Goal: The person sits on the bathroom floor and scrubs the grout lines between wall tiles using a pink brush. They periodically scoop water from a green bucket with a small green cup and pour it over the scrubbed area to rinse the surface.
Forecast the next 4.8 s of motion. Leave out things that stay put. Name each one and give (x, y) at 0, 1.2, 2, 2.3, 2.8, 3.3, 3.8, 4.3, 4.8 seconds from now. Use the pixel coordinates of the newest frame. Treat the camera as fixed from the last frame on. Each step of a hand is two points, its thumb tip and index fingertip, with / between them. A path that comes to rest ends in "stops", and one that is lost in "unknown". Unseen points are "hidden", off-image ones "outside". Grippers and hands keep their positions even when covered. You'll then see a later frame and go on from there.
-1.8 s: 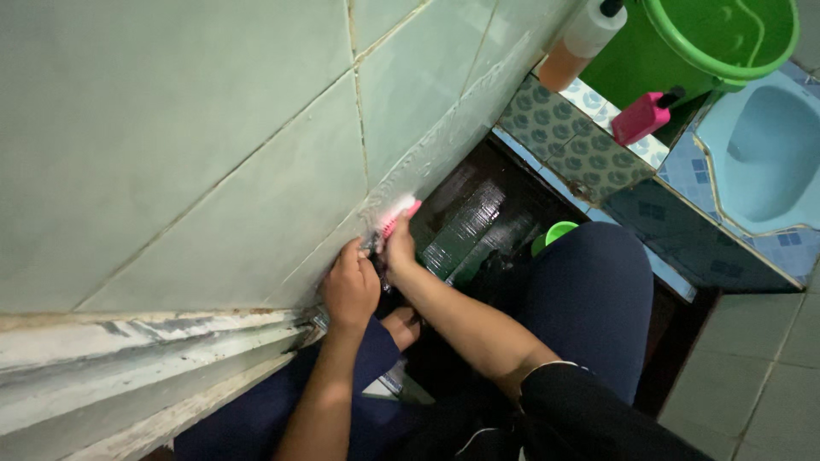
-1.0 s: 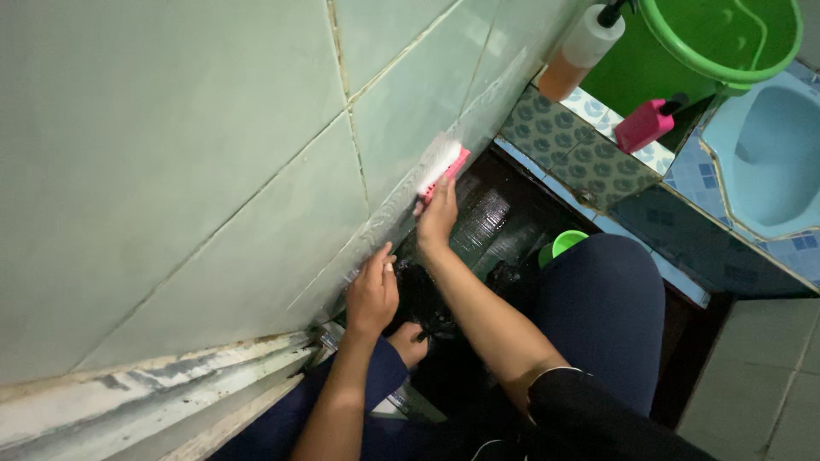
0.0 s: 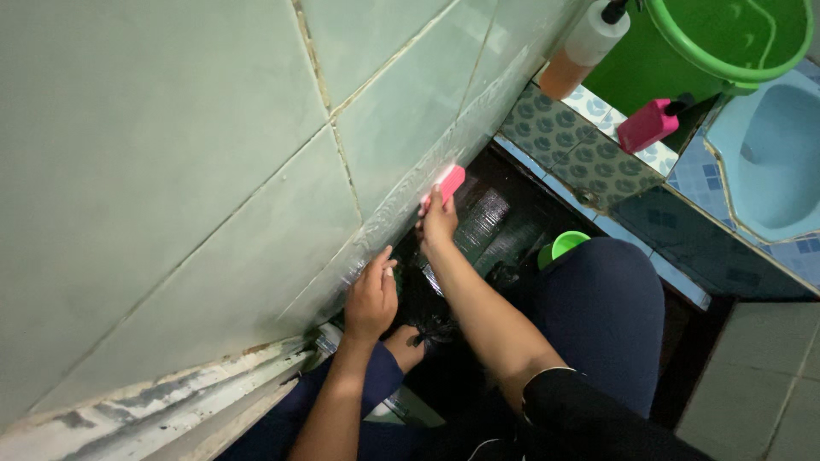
pink scrub brush: (445, 186) (401, 210) (450, 155) (411, 196) (392, 219) (380, 236) (373, 242) (367, 240) (344, 265)
left hand: (389, 270)/(388, 248) (369, 275)/(366, 251) (368, 276)/(367, 253) (370, 275)/(370, 252) (368, 274)/(365, 251) (365, 274)/(359, 251) (361, 282)/(347, 258) (349, 290)/(330, 267) (337, 304)/(312, 280)
right hand: (436, 187)/(430, 197) (393, 240)/(412, 210) (434, 179)/(440, 170) (400, 224)/(413, 198) (383, 237)/(398, 222) (377, 253)/(389, 237) (368, 259)/(382, 242) (358, 260)/(375, 243) (344, 280)/(356, 257)

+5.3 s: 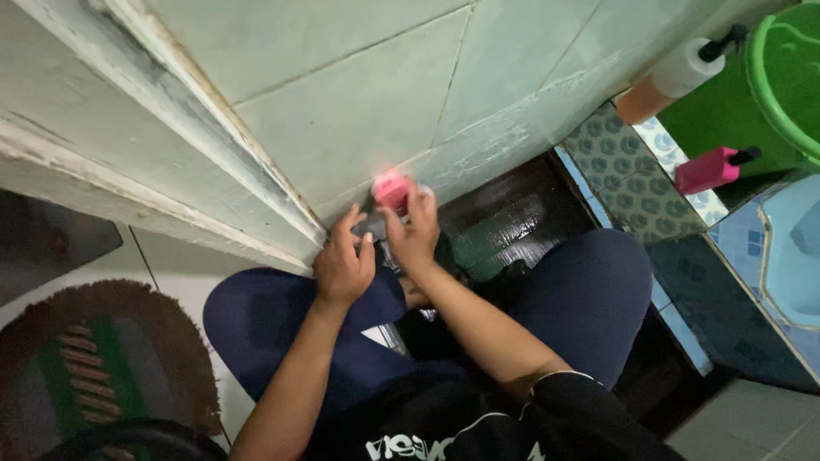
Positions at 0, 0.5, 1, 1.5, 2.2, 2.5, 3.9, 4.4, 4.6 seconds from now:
pink scrub brush: (392, 191) (395, 193) (412, 182) (420, 180) (382, 198) (421, 177) (375, 214) (357, 214) (365, 222)
left hand: (369, 237)/(352, 205) (367, 243)/(362, 227) (368, 242)/(356, 220) (371, 242)/(353, 215) (367, 241)/(348, 217) (367, 244)/(347, 217) (354, 249)/(350, 240) (357, 251)/(354, 249) (355, 253)/(352, 248)
right hand: (385, 207)/(408, 184) (388, 212)/(411, 184) (402, 200)/(428, 171) (404, 197)/(434, 170) (383, 212)/(404, 182) (398, 196)/(432, 169) (384, 219)/(381, 201) (376, 220)/(361, 215) (378, 226)/(363, 219)

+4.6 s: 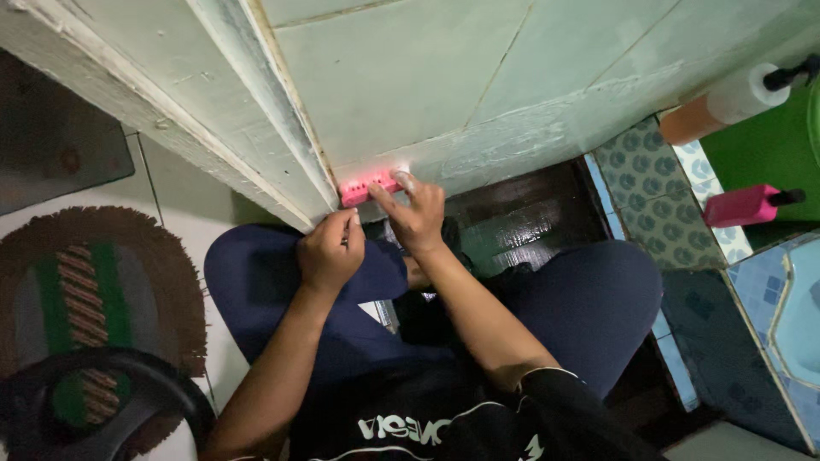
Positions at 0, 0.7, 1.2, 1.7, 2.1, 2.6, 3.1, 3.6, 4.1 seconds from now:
left hand: (355, 217)/(352, 212) (358, 219)/(357, 215) (354, 217)/(352, 213) (353, 216)/(352, 212) (351, 216)/(350, 213) (349, 219)/(349, 214) (354, 221)/(351, 221) (355, 227)/(352, 226) (356, 226)/(353, 229)
right hand: (384, 195)/(369, 183) (386, 190)/(370, 184) (382, 195)/(364, 184) (382, 189)/(369, 178) (378, 192)/(363, 182) (380, 197)/(363, 188) (381, 198)/(368, 191) (387, 206)/(371, 198) (388, 212)/(368, 203)

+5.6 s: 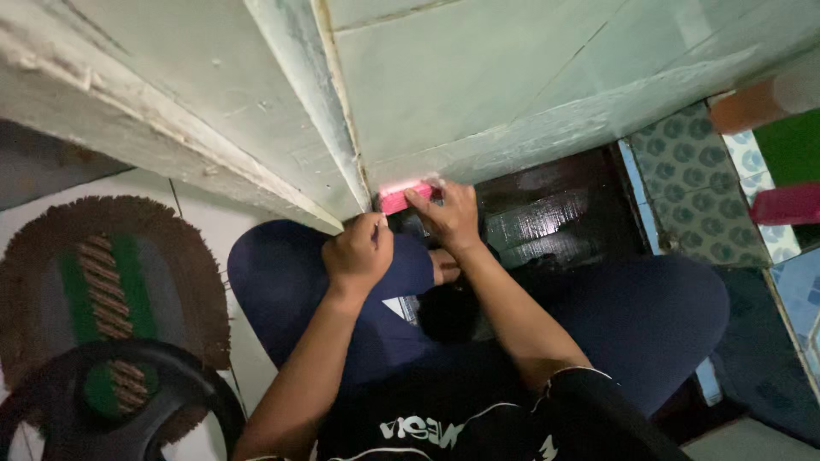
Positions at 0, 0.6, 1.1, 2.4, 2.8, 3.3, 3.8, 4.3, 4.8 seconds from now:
pink scrub brush: (406, 196) (460, 172) (465, 171) (429, 191) (444, 183) (411, 193) (408, 194) (404, 194) (415, 189)
left hand: (383, 221)/(379, 222) (386, 220)/(384, 220) (391, 221)/(388, 220) (400, 223)/(398, 219) (395, 224)/(393, 225) (388, 227)/(385, 226) (388, 228)/(385, 227) (390, 226)/(384, 228) (397, 227)/(385, 230)
right hand: (416, 205)/(406, 195) (447, 189)/(475, 161) (453, 187)/(484, 164) (434, 191)/(421, 197) (445, 180)/(435, 191) (416, 191)/(406, 202) (412, 192)/(402, 206) (406, 192)/(398, 206) (414, 188)/(403, 198)

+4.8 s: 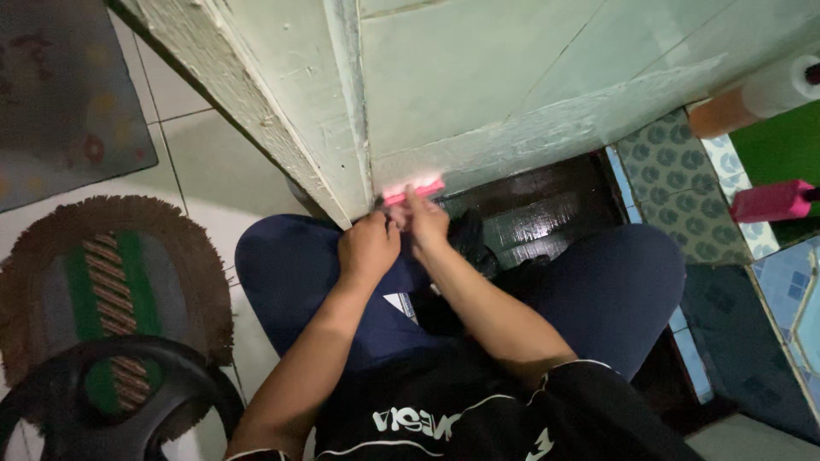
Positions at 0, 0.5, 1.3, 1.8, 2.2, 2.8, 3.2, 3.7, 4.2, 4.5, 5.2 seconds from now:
pink scrub brush: (413, 191) (423, 181) (405, 184) (405, 179) (401, 185) (402, 167) (406, 163) (436, 160) (429, 159) (509, 132) (546, 124)
left hand: (394, 224)/(382, 227) (394, 222)/(381, 226) (391, 218)/(384, 220) (395, 219)/(383, 222) (394, 217)/(383, 220) (394, 223)/(386, 222) (395, 221)/(388, 219) (412, 217)/(411, 195) (411, 205)/(410, 185) (415, 198)/(418, 181) (476, 173)/(479, 157)
right hand: (411, 190)/(401, 200) (419, 184)/(410, 193) (401, 188)/(397, 200) (400, 194)/(421, 167) (404, 190)/(406, 168) (403, 185)/(414, 159) (410, 174)/(413, 156) (434, 171)/(460, 149) (433, 168)/(458, 146) (483, 141)/(516, 128) (523, 134)/(540, 127)

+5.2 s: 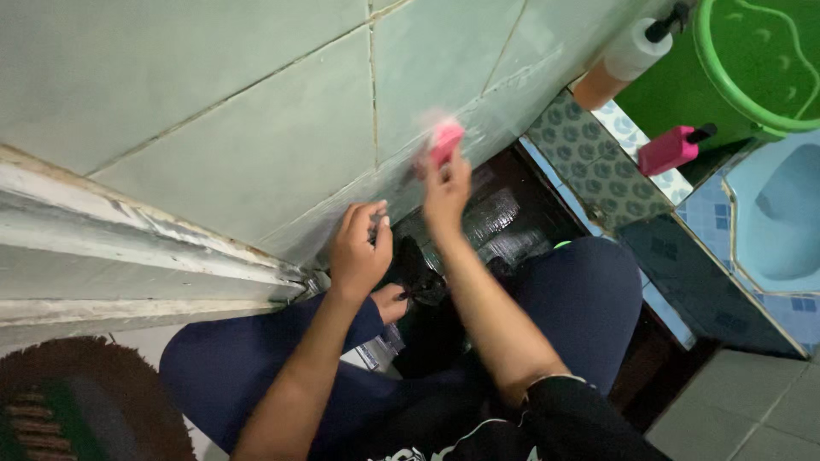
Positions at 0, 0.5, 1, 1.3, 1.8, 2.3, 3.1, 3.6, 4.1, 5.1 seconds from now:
pink scrub brush: (445, 141) (501, 112) (545, 85) (536, 103) (545, 96) (526, 118) (518, 129) (543, 113) (547, 107) (574, 81)
left hand: (385, 219)/(382, 203) (420, 203)/(417, 182) (471, 188)/(473, 167) (482, 179)/(484, 158) (490, 164)/(494, 147) (482, 169)/(484, 155) (495, 163)/(499, 142) (544, 144)/(554, 117) (541, 139)/(555, 112) (545, 136)/(557, 115)
right hand: (426, 157)/(441, 144) (491, 109)/(486, 115) (526, 92)/(522, 96) (519, 112)/(539, 93) (522, 110)/(549, 87) (507, 132)/(528, 114) (516, 130)/(515, 131) (543, 111)/(536, 111) (543, 106)/(568, 96) (563, 91)/(576, 87)

